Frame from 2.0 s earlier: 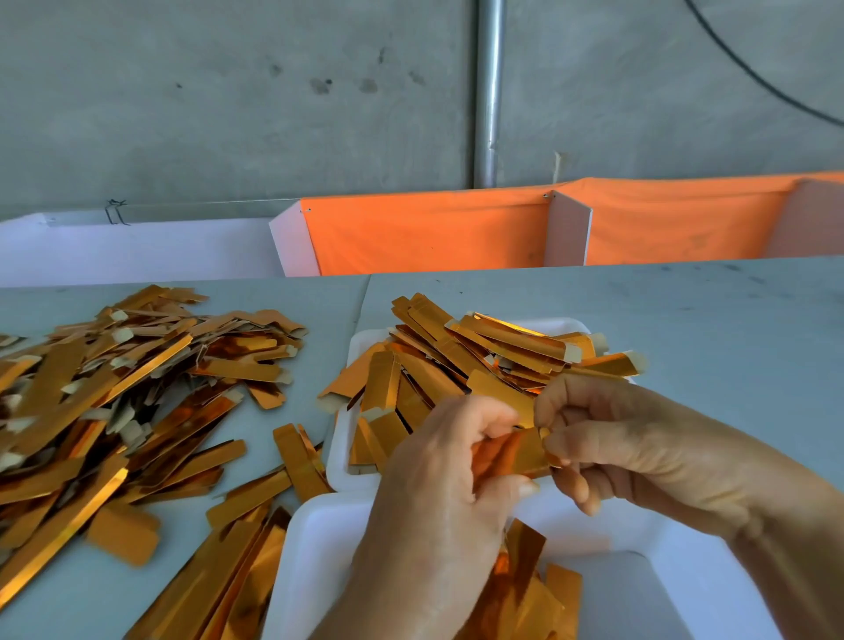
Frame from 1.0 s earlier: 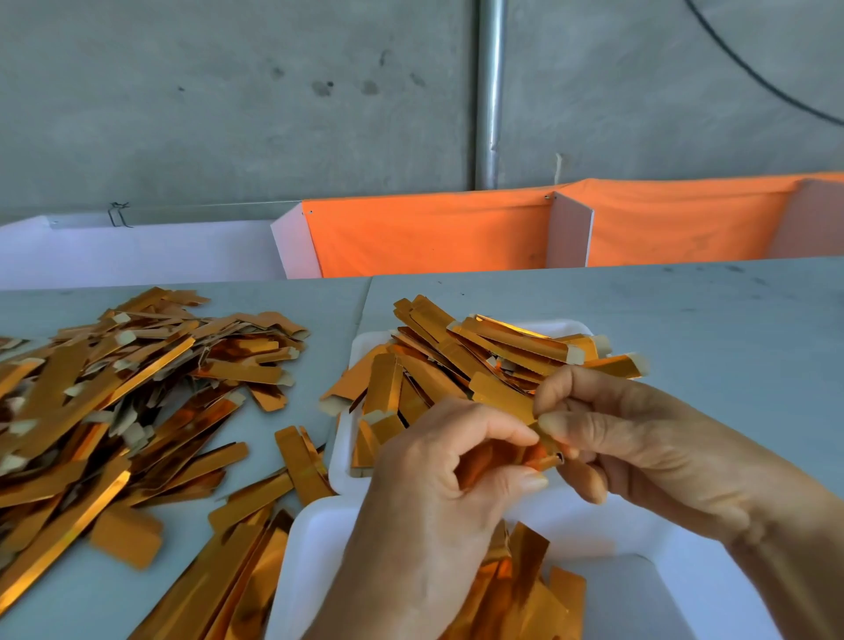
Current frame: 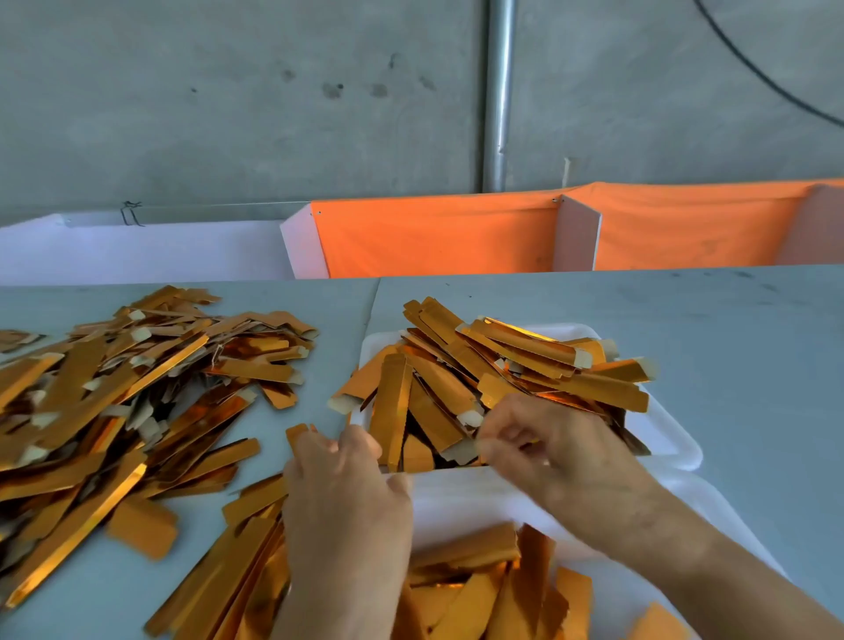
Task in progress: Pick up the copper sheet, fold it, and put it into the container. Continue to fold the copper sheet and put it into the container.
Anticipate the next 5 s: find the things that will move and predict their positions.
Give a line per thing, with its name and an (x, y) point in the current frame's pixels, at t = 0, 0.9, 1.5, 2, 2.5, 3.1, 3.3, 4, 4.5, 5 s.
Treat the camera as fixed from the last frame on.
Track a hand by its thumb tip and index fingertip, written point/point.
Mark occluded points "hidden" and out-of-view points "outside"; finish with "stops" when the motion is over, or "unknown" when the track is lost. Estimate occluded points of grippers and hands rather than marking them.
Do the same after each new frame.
copper foil box sheet: hidden hidden hidden (379, 390) (523, 433) (504, 417) (509, 411) (514, 420) (530, 430) (541, 436)
left hand: (403, 454)/(381, 435) (365, 418)/(377, 398) (381, 454)/(380, 436) (385, 420)/(386, 394) (492, 433)/(514, 413) (483, 423)/(483, 353) (510, 423)/(494, 361) (532, 441)/(486, 352) (541, 447)/(519, 367) (587, 454)/(558, 391)
right hand: (471, 445)/(474, 450) (472, 577)/(432, 570) (467, 576)/(437, 553) (447, 614)/(407, 552) (509, 430)/(483, 428) (516, 391)/(536, 389) (515, 413)/(521, 403) (523, 420)/(523, 413) (533, 441)/(517, 448) (560, 444)/(541, 444)

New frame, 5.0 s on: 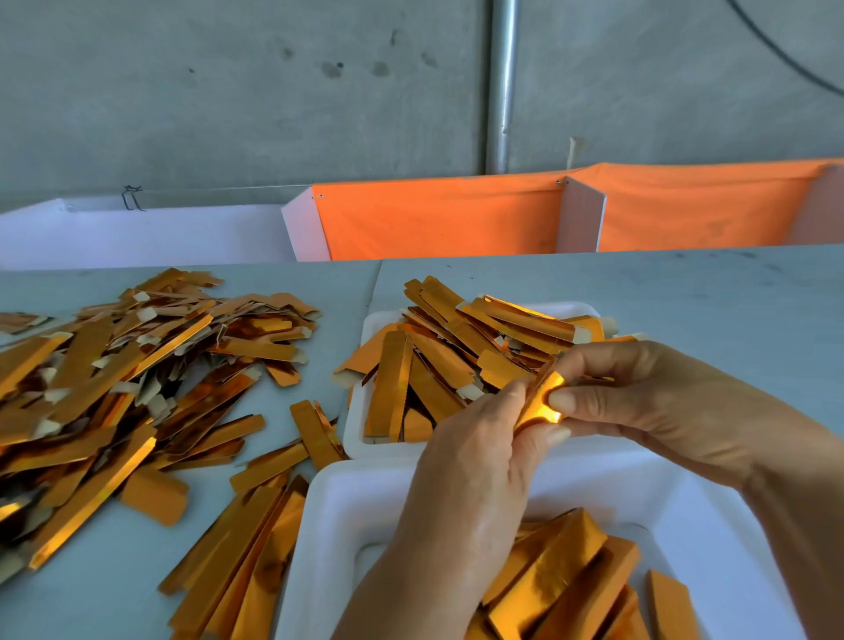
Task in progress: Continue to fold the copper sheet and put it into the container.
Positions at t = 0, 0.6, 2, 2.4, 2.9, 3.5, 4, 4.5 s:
copper foil box sheet: (537, 402) (540, 425) (525, 408) (529, 416) (536, 418) (532, 420) (536, 421) (540, 414)
left hand: (580, 417)/(555, 360) (532, 478)/(523, 398) (558, 423)/(545, 363) (558, 430)/(553, 372) (563, 435)/(554, 368) (560, 434)/(551, 369) (553, 436)/(551, 371) (560, 435)/(557, 373)
right hand: (555, 408)/(536, 410) (551, 403)/(554, 403) (579, 405)/(560, 382) (568, 396)/(556, 394) (556, 415)/(552, 400) (574, 419)/(551, 399) (546, 423)/(539, 407) (580, 401)/(550, 387)

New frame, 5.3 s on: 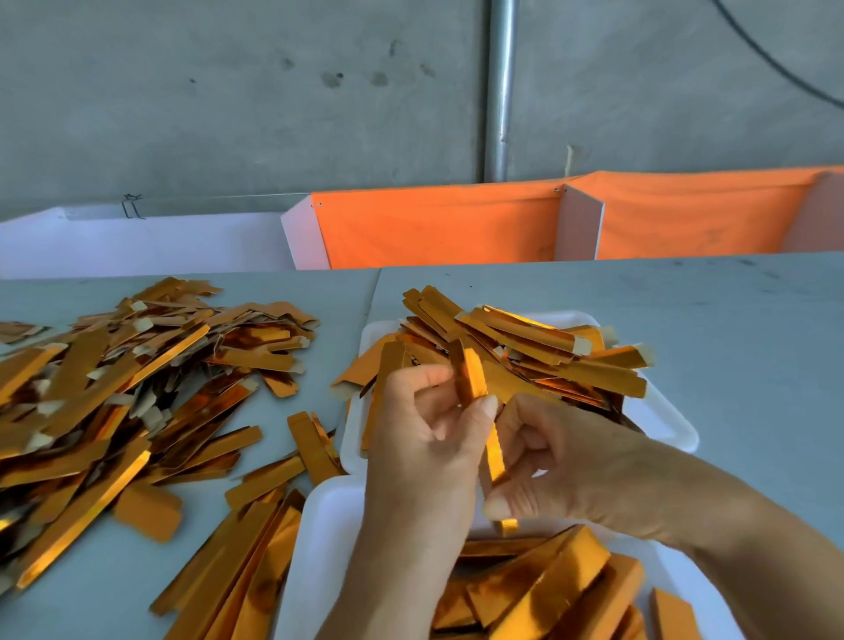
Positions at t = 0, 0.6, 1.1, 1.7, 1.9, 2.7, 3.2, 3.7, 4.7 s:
copper foil box sheet: (485, 429) (519, 432) (509, 415) (516, 429) (520, 435) (518, 436) (513, 431) (528, 438) (532, 458)
left hand: (492, 399)/(461, 364) (566, 437)/(539, 408) (544, 439)/(514, 371) (559, 464)/(530, 380) (548, 465)/(537, 384) (555, 461)/(523, 425) (543, 459)/(530, 437) (554, 464)/(545, 439) (561, 481)/(546, 439)
right hand: (476, 520)/(488, 461) (533, 393)/(533, 404) (539, 402)/(543, 395) (542, 443)/(550, 424) (555, 434)/(535, 419) (537, 431)/(544, 413) (547, 415)/(539, 408) (557, 423)/(546, 412) (555, 444)/(542, 442)

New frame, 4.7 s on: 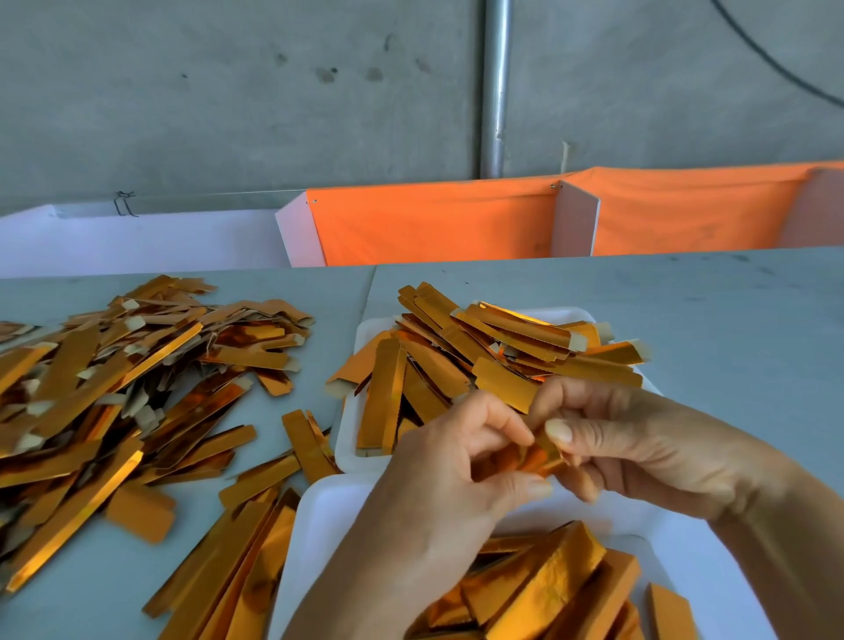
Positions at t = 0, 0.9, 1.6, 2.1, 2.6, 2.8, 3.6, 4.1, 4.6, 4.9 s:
copper foil box sheet: (527, 457) (530, 535) stops
copper foil box sheet: (506, 384) (521, 357) (505, 374) (500, 398) (506, 399) (507, 403) (515, 410) (520, 410) (525, 420) (535, 438)
left hand: (557, 478)/(542, 437) (482, 404)/(491, 390) (484, 399)/(498, 354) (526, 420)/(496, 341) (527, 418)/(497, 340) (527, 418)/(497, 343) (541, 425)/(505, 339) (536, 418)/(527, 357) (526, 421)/(538, 388) (529, 425)/(531, 386)
right hand: (550, 441)/(537, 439) (540, 382)/(545, 363) (523, 380)/(511, 383) (515, 387)/(519, 343) (513, 402)/(514, 390) (512, 407)/(513, 395) (529, 405)/(523, 412) (534, 399)/(517, 419) (541, 407)/(543, 404) (542, 402)/(538, 407)

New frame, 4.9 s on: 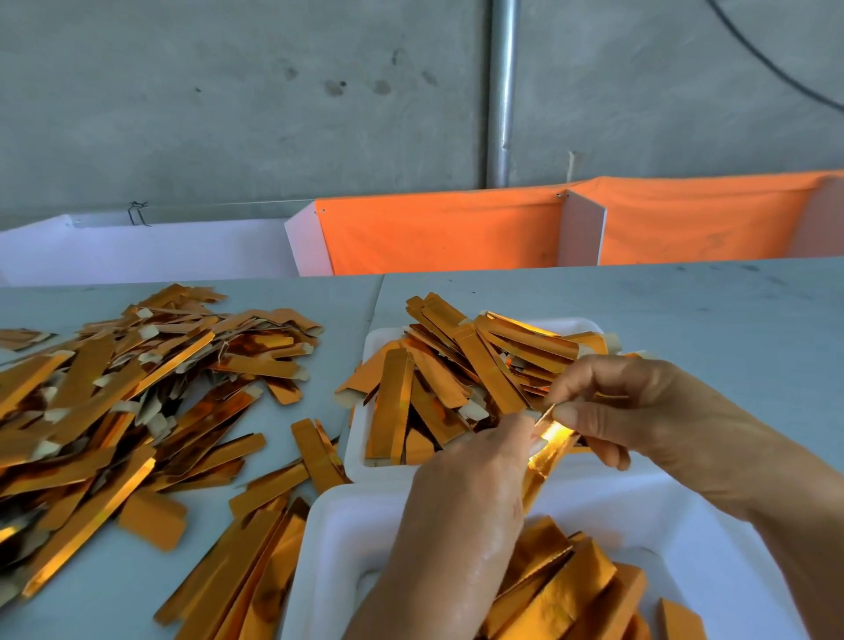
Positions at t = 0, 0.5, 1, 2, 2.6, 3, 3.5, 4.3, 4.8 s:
copper foil box sheet: (545, 451) (544, 425) (538, 430) (534, 444) (535, 455) (532, 454) (538, 451) (528, 447) (529, 439)
left hand: (538, 437)/(540, 398) (574, 446)/(546, 379) (578, 452)/(577, 413) (558, 474)/(558, 413) (561, 482)/(574, 451) (553, 479)/(554, 420) (560, 484)/(564, 423) (550, 476)/(554, 418) (554, 473)/(561, 419)
right hand: (551, 415)/(547, 420) (575, 405)/(562, 401) (586, 434)/(569, 406) (565, 436)/(550, 421) (563, 452)/(550, 436) (554, 445)/(544, 433) (569, 446)/(553, 432) (556, 445)/(542, 422) (567, 438)/(557, 420)

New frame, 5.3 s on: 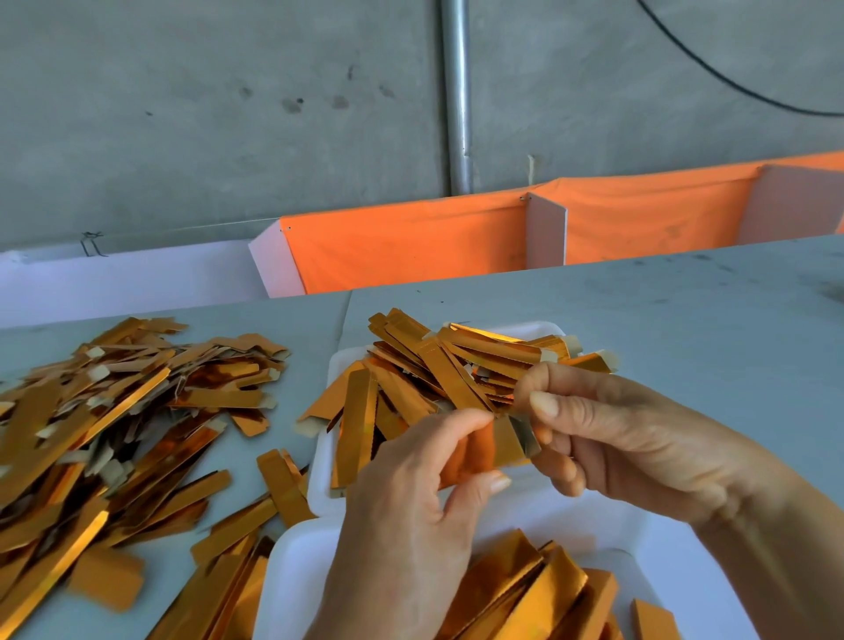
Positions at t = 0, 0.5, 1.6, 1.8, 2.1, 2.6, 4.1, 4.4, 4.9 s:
copper foil box sheet: (489, 446) (487, 446) (481, 444) (481, 444) (481, 446) (490, 452) (449, 461) (481, 474) (469, 445)
left hand: (517, 479)/(530, 436) (524, 483)/(517, 404) (514, 490)/(508, 407) (509, 489)/(506, 411) (499, 481)/(504, 410) (507, 491)/(502, 395) (469, 435)/(424, 388) (474, 442)/(497, 412) (512, 470)/(500, 405)
right hand: (543, 408)/(539, 424) (531, 419)/(530, 415) (525, 436)/(501, 412) (520, 438)/(504, 416) (506, 442)/(495, 423) (513, 432)/(508, 430) (451, 505)/(460, 468) (500, 391)/(476, 399) (509, 420)/(490, 407)

